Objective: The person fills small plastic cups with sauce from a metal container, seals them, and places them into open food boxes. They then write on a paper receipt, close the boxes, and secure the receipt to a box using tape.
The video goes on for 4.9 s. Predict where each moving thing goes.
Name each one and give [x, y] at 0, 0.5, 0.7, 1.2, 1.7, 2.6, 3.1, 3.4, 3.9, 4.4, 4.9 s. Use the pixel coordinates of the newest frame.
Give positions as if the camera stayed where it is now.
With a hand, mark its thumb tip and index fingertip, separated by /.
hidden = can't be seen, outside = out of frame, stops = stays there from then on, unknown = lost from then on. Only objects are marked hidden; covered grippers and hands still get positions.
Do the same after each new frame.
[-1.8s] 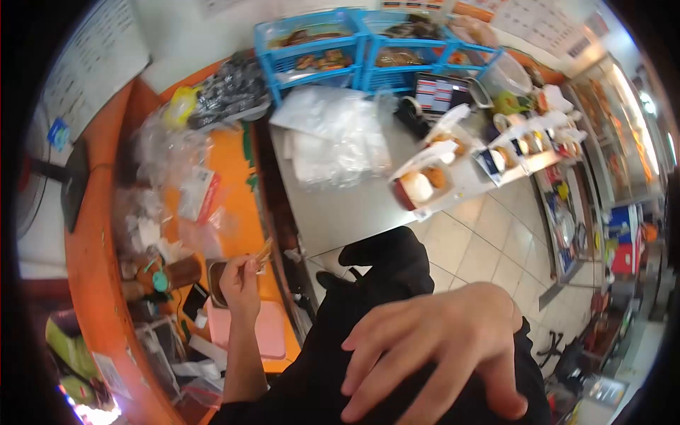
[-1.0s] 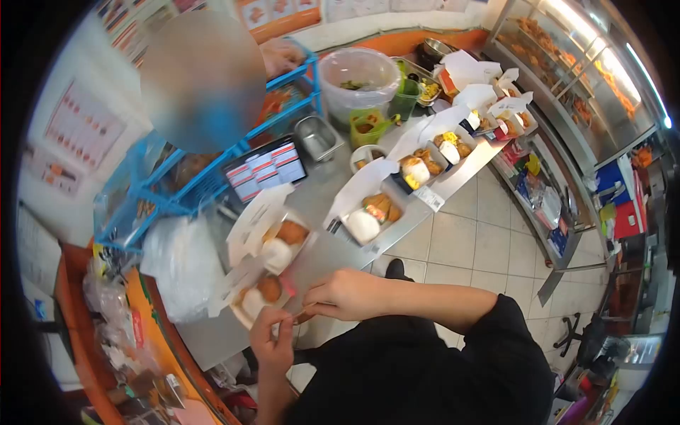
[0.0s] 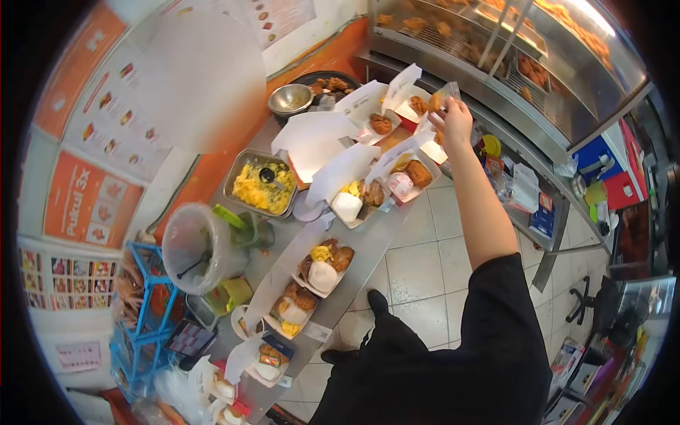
left hand: [323, 406]/[323, 407] [318, 396]/[318, 397] [321, 404]/[322, 405] [356, 423]/[365, 420] outside outside outside outside outside outside outside
right hand: [450, 95]/[443, 95] [431, 86]/[424, 90] [390, 69]/[388, 77] [179, 375]/[183, 370] outside outside outside outside outside outside outside

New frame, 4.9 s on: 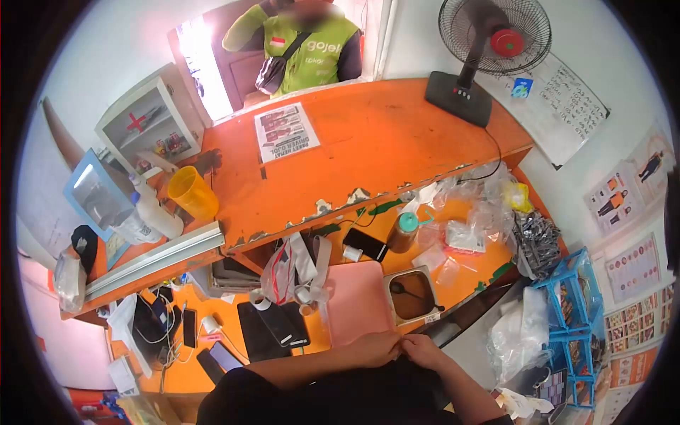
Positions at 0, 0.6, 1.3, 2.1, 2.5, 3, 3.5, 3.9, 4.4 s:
small clear plastic sauce bag: [400, 327] [403, 317] [405, 340] [394, 308] [361, 302] [369, 302] [375, 306] [392, 294] [420, 288]
small black ladle: [409, 293] [409, 293] [409, 293] [409, 293] [406, 291] [415, 304] [409, 304] [421, 298] [439, 290]
left hand: [397, 346]/[395, 343] [404, 332]/[403, 328] [399, 343]/[394, 343] [402, 313]/[399, 294] [374, 309]/[367, 290] [379, 308]/[371, 290] [384, 314]/[378, 293] [401, 302]/[395, 286] [428, 299]/[421, 279]
right hand: [399, 342]/[396, 350] [408, 326]/[402, 334] [404, 344]/[405, 352] [402, 299]/[406, 304] [422, 299]/[426, 296] [428, 313]/[427, 320] [420, 317]/[415, 326] [430, 315]/[423, 318] [447, 312]/[443, 312]

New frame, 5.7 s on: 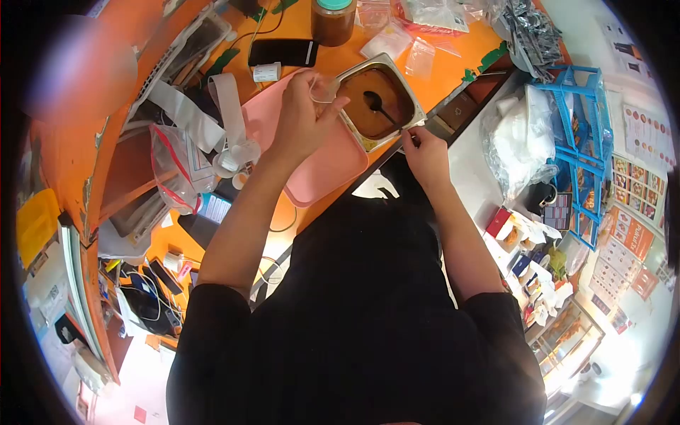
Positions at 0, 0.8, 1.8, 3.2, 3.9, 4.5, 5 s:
small clear plastic sauce bag: [323, 92] [374, 95] [392, 94] [522, 336] [548, 332] hidden hidden
small black ladle: [384, 112] [409, 99] hidden hidden hidden hidden hidden
left hand: [347, 101]/[319, 75] [393, 110]/[368, 79] [401, 107]/[385, 74] [523, 333]/[523, 332] [548, 331]/[550, 332] [488, 322]/[484, 320] [446, 330]/[441, 325]
right hand: [406, 129]/[410, 130] [436, 131]/[431, 134] [401, 108]/[409, 89] [522, 339]/[523, 339] [546, 334]/[547, 335] [558, 319]/[560, 316] [524, 317]/[527, 311]

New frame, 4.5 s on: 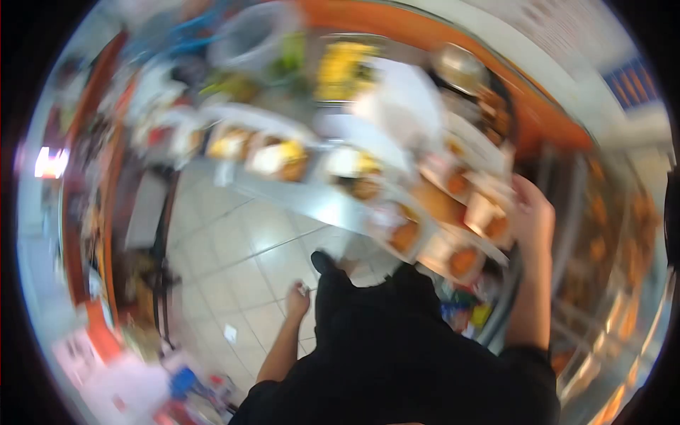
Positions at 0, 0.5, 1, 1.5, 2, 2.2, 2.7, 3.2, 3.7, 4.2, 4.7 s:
small clear plastic sauce bag: hidden hidden hidden hidden [99, 116] [100, 118] [98, 117] [96, 136] [94, 138] [92, 139] [86, 132]
left hand: [312, 285]/[306, 282] [213, 285]/[223, 285] [137, 216]/[143, 220] [96, 155]/[100, 152] [99, 122]/[101, 119] [100, 123]/[102, 120] [96, 128]/[98, 126] [95, 137]/[97, 138] [92, 145]/[95, 146] [91, 143]/[90, 146] [86, 135]/[85, 138]
right hand: [515, 191]/[514, 175] [181, 192]/[174, 178] [124, 151]/[124, 152] [120, 120]/[121, 118] [97, 115]/[101, 110] [96, 117]/[101, 113] [99, 117]/[103, 110] [95, 135]/[98, 134] [98, 143]/[100, 146] [92, 141]/[94, 142] [85, 131]/[86, 129]

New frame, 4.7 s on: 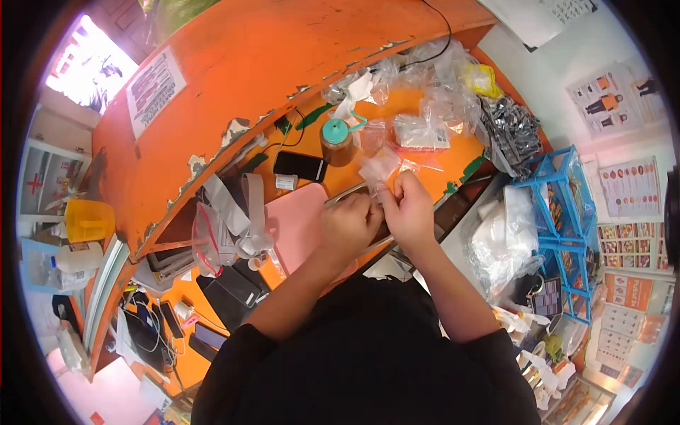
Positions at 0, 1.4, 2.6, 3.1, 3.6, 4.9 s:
small clear plastic sauce bag: [379, 189] [299, 239] [373, 213] [358, 210] [341, 203] [361, 206]
small black ladle: hidden [361, 215] [392, 212] [383, 213] [369, 217] [378, 208]
left hand: [373, 201]/[363, 209] [317, 244]/[300, 230] [390, 222]/[374, 199] [376, 219]/[359, 194] [358, 213]/[340, 193] [376, 217]/[357, 193]
right hand: [379, 186]/[395, 191] [374, 219]/[379, 220] [414, 229]/[414, 226] [405, 228]/[404, 218] [386, 228]/[390, 226] [402, 227]/[402, 222]

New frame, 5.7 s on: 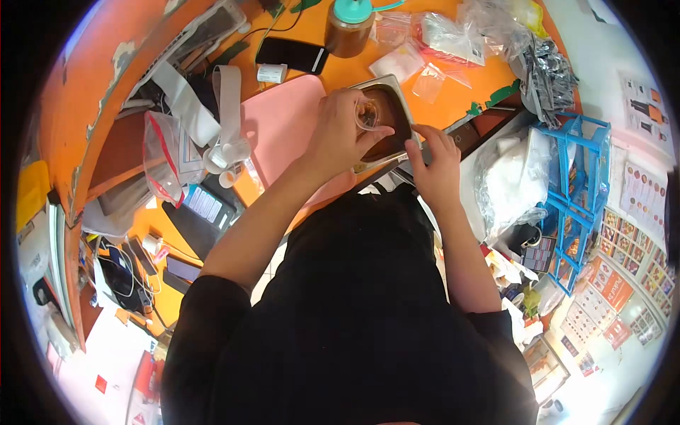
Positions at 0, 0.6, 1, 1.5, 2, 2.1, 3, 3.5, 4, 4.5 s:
small clear plastic sauce bag: [368, 114] [538, 193] [501, 342] [465, 391] [479, 387] [488, 386] hidden hidden hidden hidden
left hand: [391, 132]/[364, 97] [527, 188]/[531, 175] [501, 333]/[500, 331] [466, 389]/[467, 389] [481, 385]/[482, 384] [489, 382]/[492, 381] [456, 363]/[450, 362] [458, 377]/[456, 365] [385, 320]/[380, 313] [410, 283]/[399, 272]
right hand: [413, 139]/[420, 126] [547, 206]/[555, 199] [501, 350]/[505, 352] [463, 392]/[464, 394] [478, 389]/[478, 390] [489, 388]/[489, 389] [515, 370]/[518, 368] [452, 365]/[451, 360] [511, 317]/[521, 311] [541, 280]/[541, 278]

